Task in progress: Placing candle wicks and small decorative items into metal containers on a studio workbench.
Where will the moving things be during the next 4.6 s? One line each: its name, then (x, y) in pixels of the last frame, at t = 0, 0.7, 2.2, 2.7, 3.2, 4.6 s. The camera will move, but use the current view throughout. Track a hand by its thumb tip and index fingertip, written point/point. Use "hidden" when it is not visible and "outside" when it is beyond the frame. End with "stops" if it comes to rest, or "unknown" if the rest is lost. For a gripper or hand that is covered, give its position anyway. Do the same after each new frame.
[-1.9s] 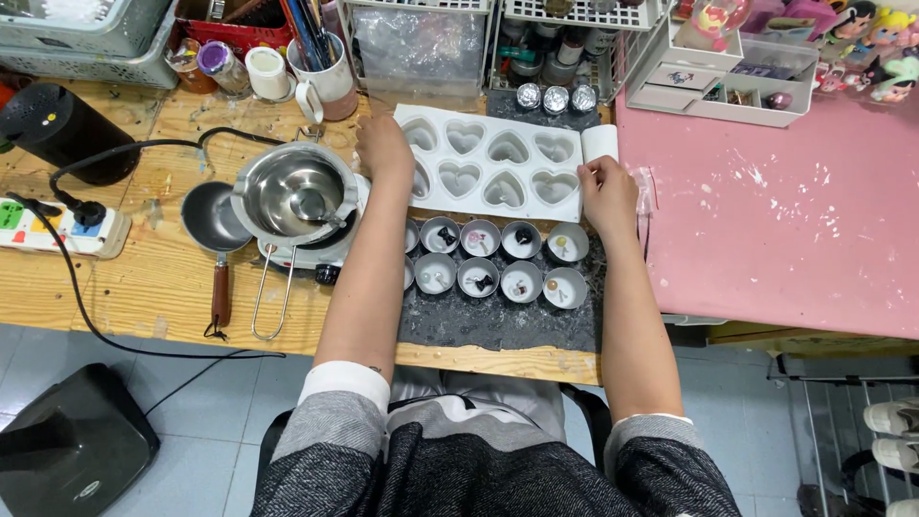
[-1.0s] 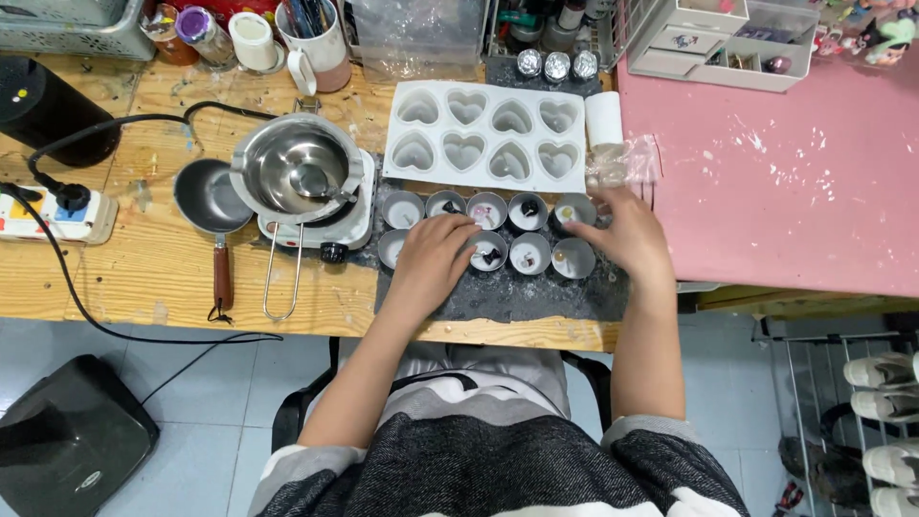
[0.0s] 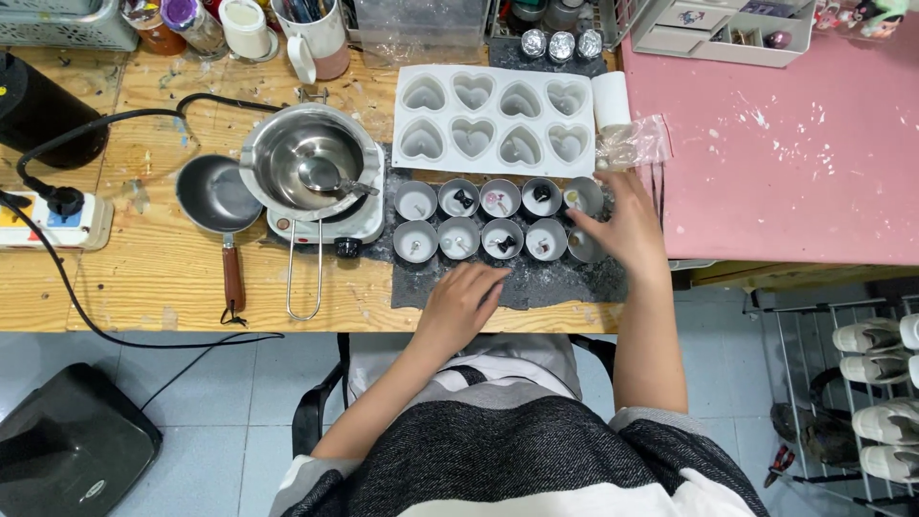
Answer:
metal cup with pale green charm: (458, 238) (458, 238) (458, 238) (458, 233) (463, 237) (601, 246)
left hand: (498, 290)/(503, 270) (520, 288)/(521, 273) (472, 201)/(443, 173) (476, 202)/(447, 184) (476, 204)/(445, 184) (497, 272)/(486, 210)
right hand: (573, 215)/(595, 177) (531, 211)/(557, 181) (493, 230)/(508, 185) (451, 260)/(478, 221) (462, 262)/(483, 223) (595, 271)/(632, 236)

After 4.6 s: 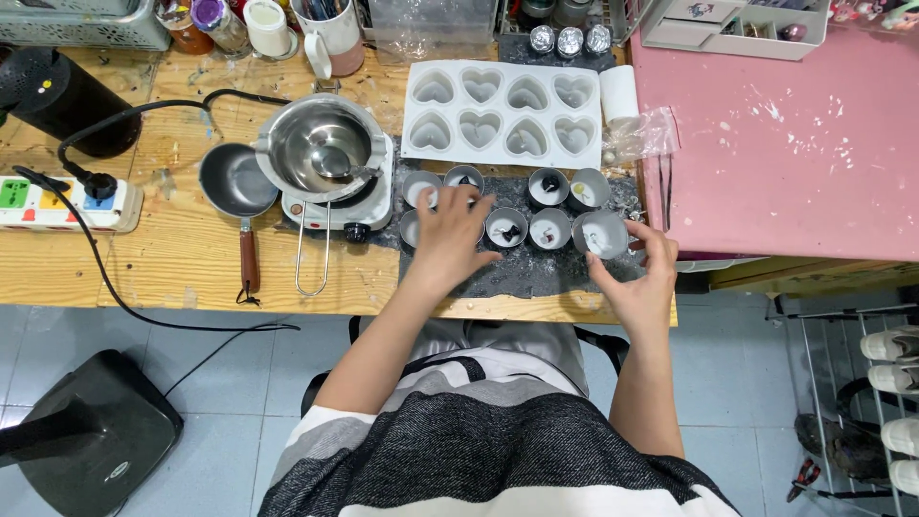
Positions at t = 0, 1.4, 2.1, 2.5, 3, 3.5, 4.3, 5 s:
metal cup with orange charm: (583, 229) (583, 229) (583, 229) (583, 229) (583, 229) (583, 229) (583, 229) (608, 226)
metal cup with pale green charm: (599, 234) hidden hidden (504, 228) stops
metal cup with wick: (421, 190) (421, 190) (410, 183) (414, 178) (408, 171) (409, 178) (424, 179) (424, 179)
left hand: (496, 259)/(485, 198) (424, 267)/(409, 255) (421, 259)/(394, 240) (420, 261)/(396, 244) (420, 257)/(394, 235) (422, 248)/(388, 223) (471, 256)/(464, 209) (542, 250)/(540, 196)
right hand: (592, 259)/(629, 223) (408, 207)/(426, 164) (404, 204)/(422, 171) (406, 191)/(420, 167) (396, 196)/(415, 159) (402, 202)/(420, 159) (579, 253)/(620, 196) (588, 240)/(627, 214)

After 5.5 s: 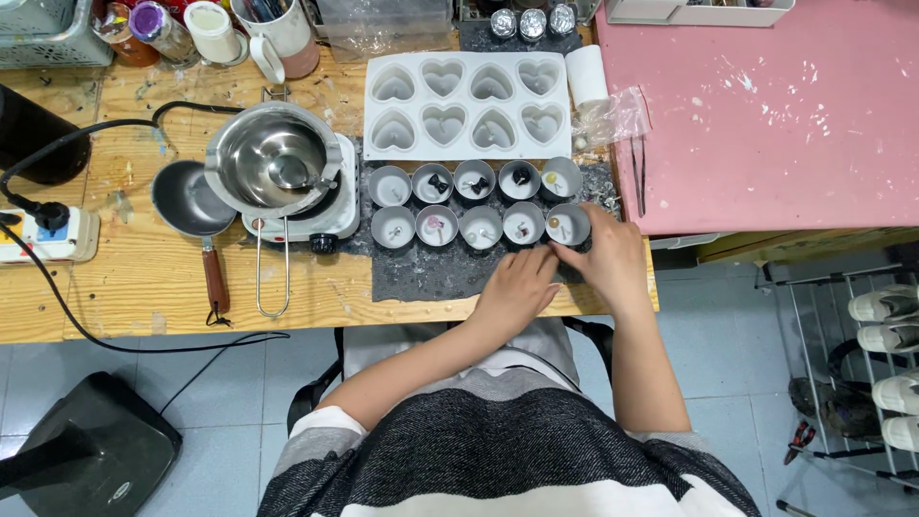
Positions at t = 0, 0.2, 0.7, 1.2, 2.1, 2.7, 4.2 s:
metal cup with orange charm: (567, 225) (567, 226) (594, 211) (564, 228) stops
left hand: (555, 291)/(550, 256) (559, 296)/(542, 250) (567, 294)/(544, 246) (574, 319)/(560, 270) (542, 303)/(532, 263) (512, 302)/(501, 265) (485, 290)/(481, 258)
right hand: (554, 244)/(580, 205) (556, 242)/(582, 205) (578, 237)/(603, 189) (554, 255)/(579, 205) (536, 210)/(564, 165) (506, 260)/(535, 203) (519, 257)/(551, 219)

